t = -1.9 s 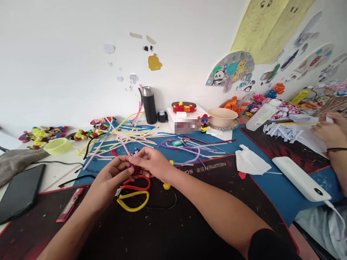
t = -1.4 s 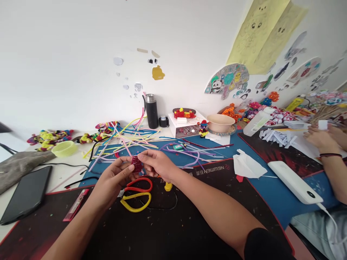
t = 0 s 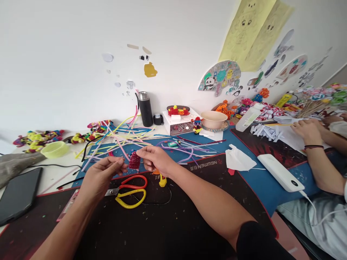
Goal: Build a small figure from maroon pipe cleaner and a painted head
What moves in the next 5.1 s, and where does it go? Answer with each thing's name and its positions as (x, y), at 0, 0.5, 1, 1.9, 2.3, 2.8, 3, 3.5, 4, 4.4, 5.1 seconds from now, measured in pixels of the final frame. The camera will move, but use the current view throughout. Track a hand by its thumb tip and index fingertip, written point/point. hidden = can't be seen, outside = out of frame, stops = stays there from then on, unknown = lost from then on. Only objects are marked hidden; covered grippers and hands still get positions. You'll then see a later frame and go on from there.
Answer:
maroon pipe cleaner coil: (134, 161) (135, 160) (134, 161) (129, 161) (125, 158) (128, 158) (128, 159) (130, 160) (126, 158) (115, 162) (108, 159)
long maroon pipe cleaner: (207, 144) (207, 144) (207, 144) (207, 144) (207, 144) hidden hidden hidden (168, 147) (140, 191) (106, 229)
left hand: (126, 159)/(122, 163) (123, 155)/(113, 171) (127, 160)/(125, 152) (134, 165)/(131, 158) (132, 160)/(127, 156) (133, 162)/(129, 157) (132, 163)/(129, 157) (135, 164)/(130, 158) (129, 165)/(124, 158) (110, 165)/(123, 158) (105, 166)/(112, 156)
right hand: (134, 152)/(141, 156) (132, 151)/(141, 155) (133, 152)/(141, 155) (133, 154)/(137, 155) (143, 147)/(151, 150) (188, 138)/(187, 139) (186, 141)/(186, 141) (185, 134)/(184, 136) (156, 122)/(161, 126) (126, 161)/(137, 164) (111, 172)/(122, 171)

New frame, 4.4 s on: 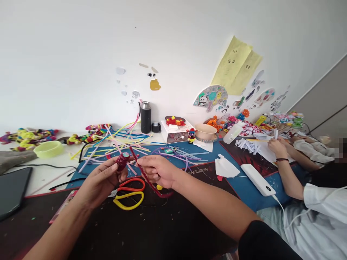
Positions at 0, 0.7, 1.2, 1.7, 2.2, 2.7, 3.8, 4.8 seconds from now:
maroon pipe cleaner coil: (122, 162) (116, 159) (116, 158) (122, 162) (130, 166) (129, 163) (130, 165) (129, 162)
long maroon pipe cleaner: (150, 183) (124, 212) (114, 211) (121, 211) (125, 208) (119, 204) (118, 207) (124, 197)
yellow hot glue gun: (159, 186) (159, 186) (159, 186) (159, 186) (159, 186) (159, 186) (156, 172) (156, 144)
left hand: (120, 163)/(128, 159) (115, 164)/(118, 157) (119, 160)/(117, 156) (121, 161)/(123, 159) (129, 168)/(132, 166) (130, 166)/(131, 163) (131, 166)/(132, 163) (131, 163)/(131, 162)
right hand: (134, 161)/(141, 165) (121, 170)/(127, 171) (109, 185)/(123, 180) (123, 173)/(126, 177) (125, 176)/(131, 181) (144, 165)/(143, 170) (152, 178)/(164, 179) (153, 142)/(152, 152)

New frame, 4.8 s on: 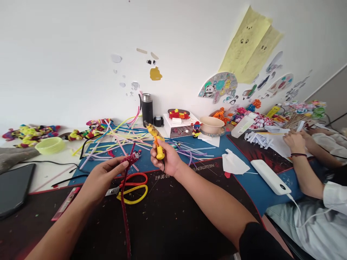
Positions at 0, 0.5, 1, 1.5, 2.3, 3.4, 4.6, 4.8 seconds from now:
maroon pipe cleaner coil: (130, 159) (123, 155) (123, 156) (125, 158) stops
long maroon pipe cleaner: (123, 200) (127, 192) stops
yellow hot glue gun: (157, 139) (159, 137) (154, 142) (152, 142) (152, 142) (152, 141) (150, 144) (150, 144)
left hand: (131, 161)/(132, 159) (125, 154)/(124, 155) (127, 156)/(124, 156) (129, 158)/(127, 157) stops
right hand: (155, 138)/(154, 148) (153, 131)/(146, 142) (144, 143)/(144, 153) (141, 145)/(146, 157) (142, 146)/(148, 160) (142, 145)/(150, 160) (140, 148)/(149, 163) (139, 150)/(148, 163)

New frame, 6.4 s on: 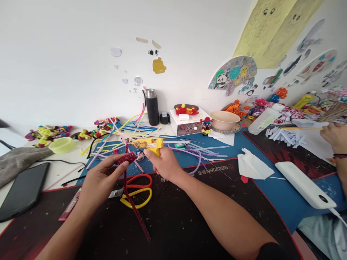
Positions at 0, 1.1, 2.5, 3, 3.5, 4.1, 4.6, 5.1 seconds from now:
maroon pipe cleaner coil: (128, 158) (127, 158) (114, 152) (114, 152) (118, 152) (120, 159) (123, 165) (125, 162)
long maroon pipe cleaner: (128, 196) (128, 197) (120, 192) (120, 193) (120, 194) (108, 207) (108, 209) (117, 211)
yellow hot glue gun: (151, 145) (150, 146) (160, 156) (168, 161) (169, 161) (166, 165) (172, 160) (172, 160)
left hand: (130, 161)/(129, 158) (130, 161)/(129, 158) (114, 154)/(118, 153) (114, 155)/(120, 152) (117, 155)/(123, 151) (117, 160)/(125, 157) (121, 162)/(130, 161) (122, 160)/(129, 159)
right hand: (142, 150)/(152, 166) (141, 152)/(152, 166) (151, 154)/(152, 164) (162, 156)/(160, 168) (161, 159)/(167, 171) (158, 160)/(166, 168) (129, 157)/(137, 163) (128, 154)/(138, 159)

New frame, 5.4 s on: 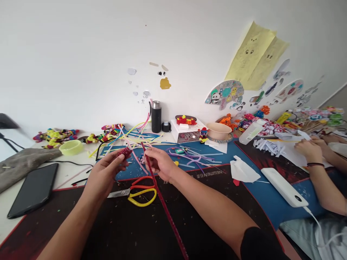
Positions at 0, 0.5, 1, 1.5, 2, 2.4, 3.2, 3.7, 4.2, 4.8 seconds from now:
maroon pipe cleaner coil: (124, 153) (132, 157) (135, 158) (138, 157) (138, 156) (138, 156) (139, 158) stops
long maroon pipe cleaner: (160, 196) (169, 196) (172, 191) (172, 193) (170, 196) (169, 197) (169, 199) stops
left hand: (127, 154)/(126, 152) (139, 161)/(133, 155) (139, 161)/(135, 154) (137, 157)/(134, 155) (138, 158)/(134, 152) (138, 158)/(133, 155) (138, 157)/(137, 155) (139, 156)/(136, 156) stops
right hand: (142, 151)/(148, 157) (148, 155)/(151, 160) (145, 157)/(150, 164) (145, 157)/(149, 164) (142, 161)/(148, 166) (142, 161)/(147, 167) (143, 162)/(147, 167) (143, 164)/(146, 169) (141, 166)/(145, 170) (138, 166)/(143, 170)

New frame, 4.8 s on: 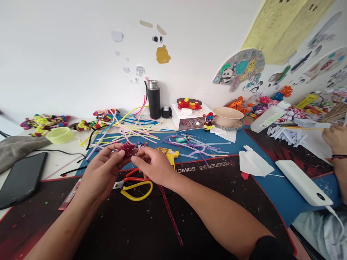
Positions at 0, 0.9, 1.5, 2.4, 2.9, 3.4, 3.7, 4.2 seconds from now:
maroon pipe cleaner coil: (129, 151) (129, 154) (130, 155) (131, 157) stops
long maroon pipe cleaner: (164, 196) (165, 196) (166, 196) (169, 194) stops
left hand: (128, 148)/(125, 147) (128, 151)/(129, 148) (129, 151)/(134, 148) (128, 158)/(130, 151) (128, 160)/(129, 150) (127, 160)/(131, 151) (127, 159)/(129, 151) (125, 155)/(130, 151)
right hand: (129, 158)/(136, 162) (129, 156)/(135, 159) (128, 157)/(134, 157) (128, 161)/(130, 157) (128, 163)/(128, 159) (131, 161)/(130, 160) (131, 158)/(131, 159) (132, 158)/(133, 159)

